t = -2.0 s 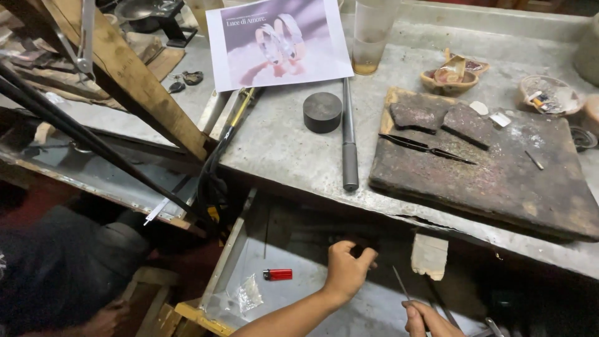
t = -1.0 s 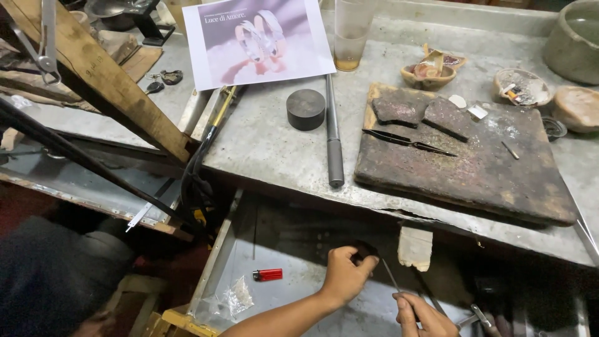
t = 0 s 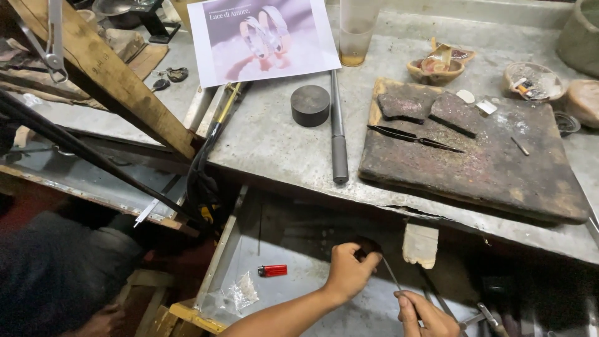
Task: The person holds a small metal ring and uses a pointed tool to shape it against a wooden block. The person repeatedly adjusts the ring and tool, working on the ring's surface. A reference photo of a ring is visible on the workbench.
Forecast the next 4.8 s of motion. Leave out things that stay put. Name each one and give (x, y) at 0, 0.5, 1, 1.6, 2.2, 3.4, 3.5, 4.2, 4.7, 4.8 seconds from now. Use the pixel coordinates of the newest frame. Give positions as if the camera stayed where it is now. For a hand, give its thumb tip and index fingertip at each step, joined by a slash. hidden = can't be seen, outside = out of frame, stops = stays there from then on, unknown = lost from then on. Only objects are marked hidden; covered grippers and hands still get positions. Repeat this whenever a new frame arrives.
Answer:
thin pointed needle file: (392, 275) (392, 276) (390, 277) (334, 229) hidden (442, 286) (435, 286) (420, 290) stops
left hand: (378, 253)/(375, 268) (378, 253)/(376, 266) (377, 255)/(374, 268) (375, 250)/(358, 266) (375, 253)/(357, 266) (385, 255)/(383, 260) stops
right hand: (404, 293)/(395, 295) (404, 294)/(395, 295) (401, 296)/(392, 295) (364, 258)/(351, 262) (322, 266)/(331, 265) (450, 304)/(438, 296) (440, 305)/(433, 295) (430, 303)/(421, 295) stops

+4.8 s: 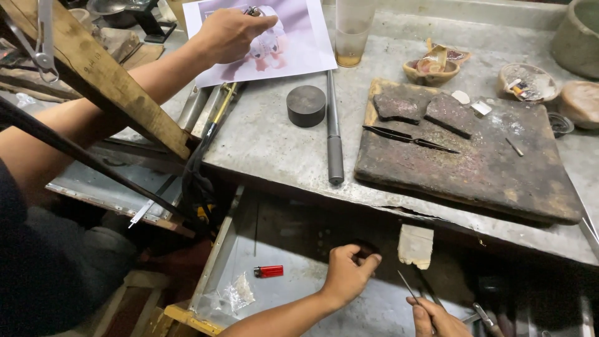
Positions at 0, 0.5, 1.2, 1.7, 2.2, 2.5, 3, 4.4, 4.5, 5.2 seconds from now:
small silver ring: (376, 253) (376, 252) (377, 252) (376, 252) (359, 226) (350, 220) (348, 220) (353, 231) stops
left hand: (380, 255)/(378, 264) (379, 254)/(374, 268) (379, 255)/(375, 267) (379, 254)/(377, 264) (363, 235)/(360, 229) (354, 229)/(350, 227) (349, 228)/(345, 226) (351, 231)/(347, 226) stops

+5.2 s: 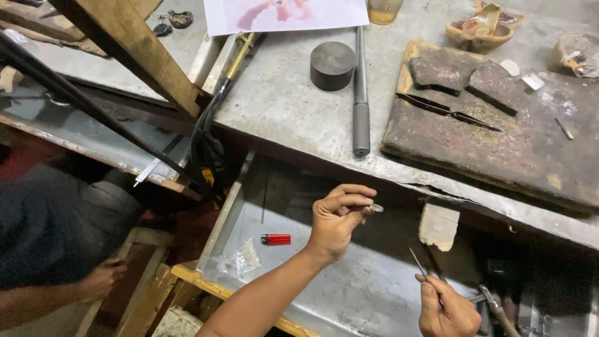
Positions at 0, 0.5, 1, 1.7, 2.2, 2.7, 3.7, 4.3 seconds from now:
small silver ring: (376, 208) (377, 209) (380, 211) (396, 237) (407, 252) (420, 269) (423, 270) (415, 255)
thin pointed needle file: (420, 267) (419, 266) (418, 266) (400, 263) (446, 276) (442, 274) (442, 271) (437, 305)
left hand: (373, 207)/(372, 204) (374, 210)/(374, 205) (377, 212)/(376, 208) (393, 238)/(393, 232) (406, 252)/(406, 247) (416, 270)/(417, 265) (420, 277)/(418, 271) (413, 265)/(410, 263)
right hand: (431, 281)/(425, 276) (429, 280)/(424, 275) (428, 279)/(422, 274) (407, 278)/(404, 270) (434, 279)/(433, 275) (429, 275)/(428, 273) (436, 279)/(432, 270) outside/(432, 331)

